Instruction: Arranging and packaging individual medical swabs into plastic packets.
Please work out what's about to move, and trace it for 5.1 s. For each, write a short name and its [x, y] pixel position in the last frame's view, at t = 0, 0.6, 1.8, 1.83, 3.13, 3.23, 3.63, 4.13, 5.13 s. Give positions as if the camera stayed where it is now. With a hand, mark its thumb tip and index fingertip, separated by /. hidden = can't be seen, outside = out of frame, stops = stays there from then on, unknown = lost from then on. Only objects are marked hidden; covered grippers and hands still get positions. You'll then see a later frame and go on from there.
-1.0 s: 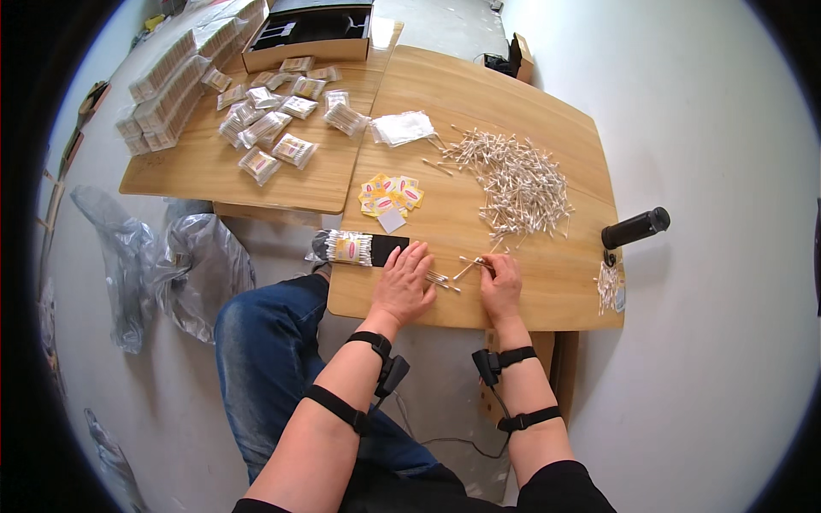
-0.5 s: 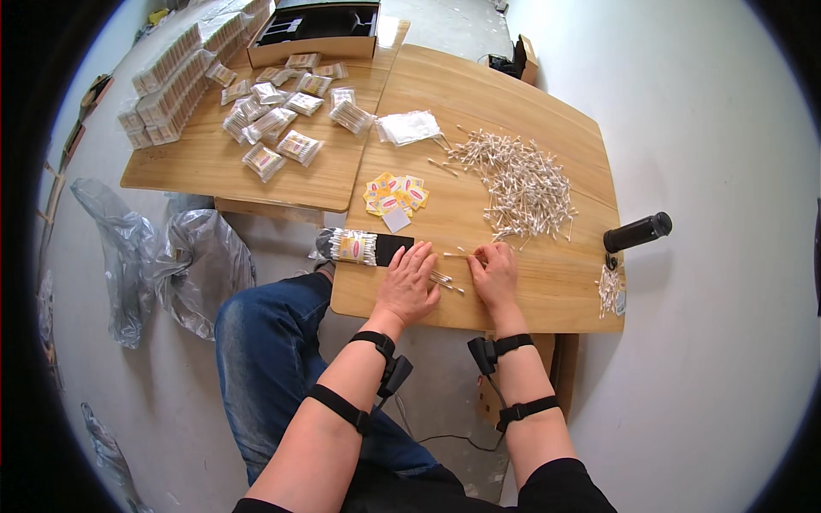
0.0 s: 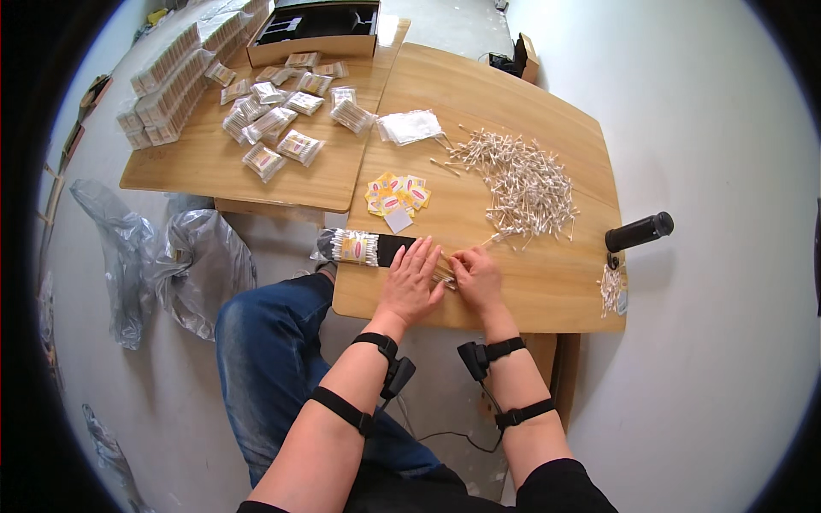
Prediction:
small bunch of cotton swabs: [445, 276] [450, 278] [450, 278] [450, 278] [450, 278] [450, 278] [446, 272] [450, 272] [431, 265]
left hand: [443, 283]/[439, 246] [440, 278]/[437, 255] [441, 277]/[436, 258] [441, 277]/[436, 258] [442, 276]/[436, 253] [441, 276]/[436, 252] [442, 275]/[436, 246] [446, 279]/[441, 247] [369, 221]/[365, 213]
right hand: [457, 263]/[459, 262] [460, 259]/[464, 258] [478, 247]/[482, 242] [479, 244]/[483, 239] [466, 243]/[468, 242] [466, 241]/[468, 241] [453, 252]/[448, 253] [446, 289]/[468, 258] [434, 281]/[453, 251]

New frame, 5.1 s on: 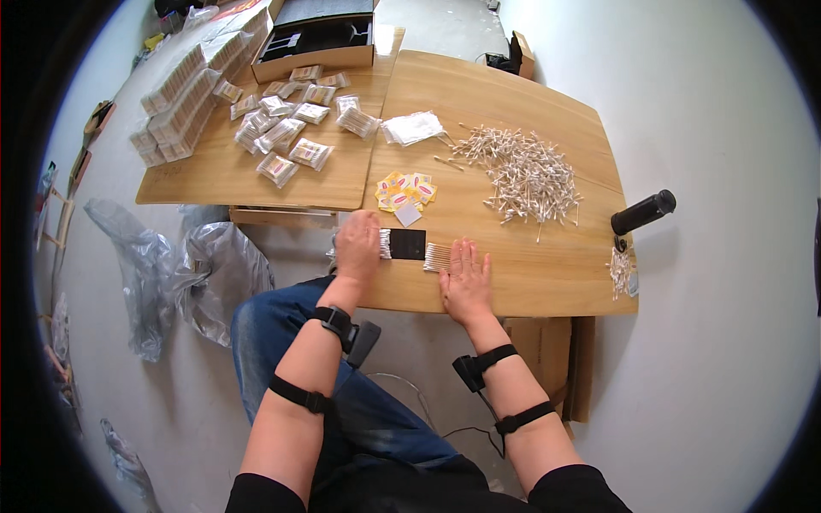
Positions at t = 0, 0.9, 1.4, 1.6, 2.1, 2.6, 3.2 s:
small bunch of cotton swabs: [439, 258] [390, 245] [406, 245] [404, 245] [404, 245] hidden hidden
left hand: [377, 219]/[372, 213] [359, 230]/[354, 226] [356, 247]/[361, 219] [363, 244]/[367, 216] [369, 244]/[373, 217] stops
right hand: [443, 273]/[458, 243] [391, 261]/[402, 228] [401, 267]/[426, 231] [390, 267]/[417, 232] [392, 262]/[421, 227] [371, 267]/[397, 228] [368, 272]/[391, 235]

